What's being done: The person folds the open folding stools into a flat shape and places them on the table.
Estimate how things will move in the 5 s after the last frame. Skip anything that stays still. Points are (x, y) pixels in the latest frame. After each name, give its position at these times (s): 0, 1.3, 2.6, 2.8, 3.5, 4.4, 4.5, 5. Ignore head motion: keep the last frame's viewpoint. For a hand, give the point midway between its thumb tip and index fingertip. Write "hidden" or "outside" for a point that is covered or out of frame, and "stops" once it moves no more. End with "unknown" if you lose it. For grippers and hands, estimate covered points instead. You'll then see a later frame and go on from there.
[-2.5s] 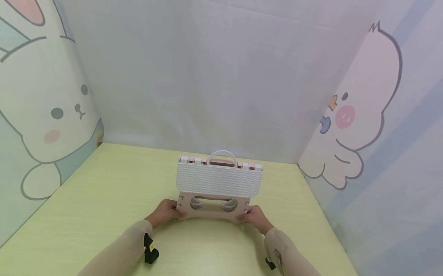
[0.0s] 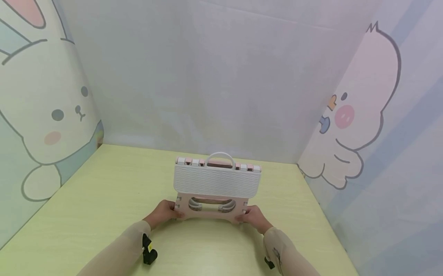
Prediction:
left hand: (181, 217) (182, 216) (182, 216) (182, 215) (182, 216) (180, 213) (178, 211) (175, 207)
right hand: (237, 221) (237, 220) (236, 219) (235, 219) (235, 219) (238, 217) (241, 215) (242, 211)

